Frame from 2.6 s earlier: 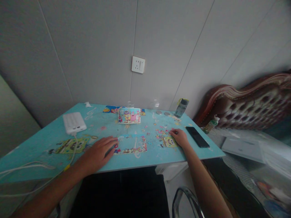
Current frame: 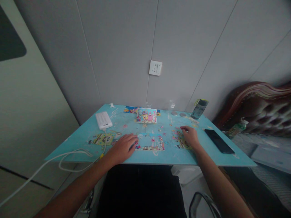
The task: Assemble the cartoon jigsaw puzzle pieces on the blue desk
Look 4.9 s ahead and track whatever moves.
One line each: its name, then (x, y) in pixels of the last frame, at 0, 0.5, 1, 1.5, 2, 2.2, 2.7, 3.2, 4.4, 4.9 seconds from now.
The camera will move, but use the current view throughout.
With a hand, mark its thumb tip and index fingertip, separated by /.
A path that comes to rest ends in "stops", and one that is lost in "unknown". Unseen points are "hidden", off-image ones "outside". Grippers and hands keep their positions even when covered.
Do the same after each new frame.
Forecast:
pink and blue jigsaw piece: (181, 128) (161, 128) (158, 130) (154, 135) (154, 136) (154, 136) (152, 134) (152, 132) (154, 132) (153, 135)
right hand: (183, 129)/(180, 127) (162, 127)/(163, 126) (159, 129)/(159, 129) (156, 135)/(157, 138) (156, 136)/(156, 138) (156, 137)/(156, 138) (154, 134)/(152, 134) (154, 133)/(153, 134) (157, 134)/(154, 131) (154, 136)/(155, 136)

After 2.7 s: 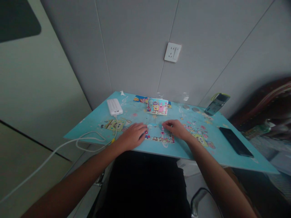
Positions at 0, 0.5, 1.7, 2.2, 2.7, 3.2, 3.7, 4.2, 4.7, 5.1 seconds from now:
right hand: (164, 126)/(163, 127) (165, 125)/(163, 126) (167, 126)/(164, 124) (165, 129)/(165, 128) (164, 129)/(164, 129) (164, 128)/(163, 127) (165, 127)/(164, 127) (167, 126)/(164, 126) (169, 130)/(164, 128) (165, 133)/(163, 128)

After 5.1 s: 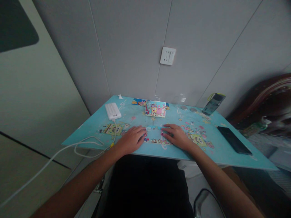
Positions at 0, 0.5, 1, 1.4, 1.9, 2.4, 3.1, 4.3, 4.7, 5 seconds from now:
right hand: (164, 135)/(161, 130) (162, 135)/(160, 131) (183, 126)/(182, 126) (186, 128)/(185, 128) (187, 124)/(184, 123) (189, 123)/(187, 122) (181, 121)/(182, 121) (180, 122)/(182, 123) (187, 118)/(186, 119) (189, 118)/(188, 119)

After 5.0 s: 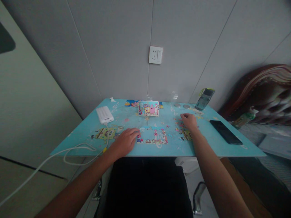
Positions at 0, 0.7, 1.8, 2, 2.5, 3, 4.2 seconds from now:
blue patterned jigsaw piece: hidden hidden (181, 129) (180, 131) (178, 129) (148, 129) (147, 130)
right hand: (181, 115)/(181, 116) (179, 115)/(178, 115) (182, 132)/(181, 131) (180, 133)/(180, 133) (179, 131)/(177, 131) (150, 129)/(150, 129) (151, 132)/(152, 132)

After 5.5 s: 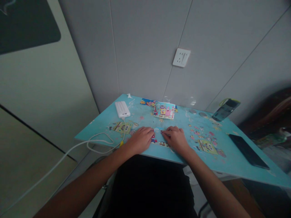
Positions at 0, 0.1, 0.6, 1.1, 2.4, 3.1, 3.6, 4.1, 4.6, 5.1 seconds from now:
blue and purple jigsaw piece: hidden hidden hidden (212, 131) (193, 130) (165, 129) (164, 132) stops
right hand: (164, 134)/(162, 133) (165, 132)/(163, 131) (169, 133)/(163, 130) (214, 133)/(211, 130) (195, 131)/(193, 131) (167, 130)/(165, 129) (165, 133)/(164, 132) (165, 135)/(164, 132) (178, 125)/(174, 124) (177, 127)/(173, 125)

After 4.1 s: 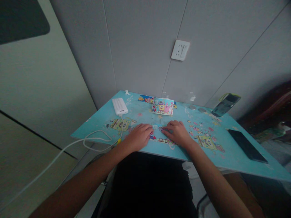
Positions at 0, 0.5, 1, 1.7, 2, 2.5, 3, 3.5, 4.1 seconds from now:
right hand: (163, 131)/(163, 129) (176, 122)/(173, 120) (176, 123)/(172, 122) (168, 135)/(163, 133) (166, 135)/(162, 133) (163, 136)/(160, 135) (188, 119)/(184, 115) (182, 123)/(178, 119) (165, 134)/(161, 132)

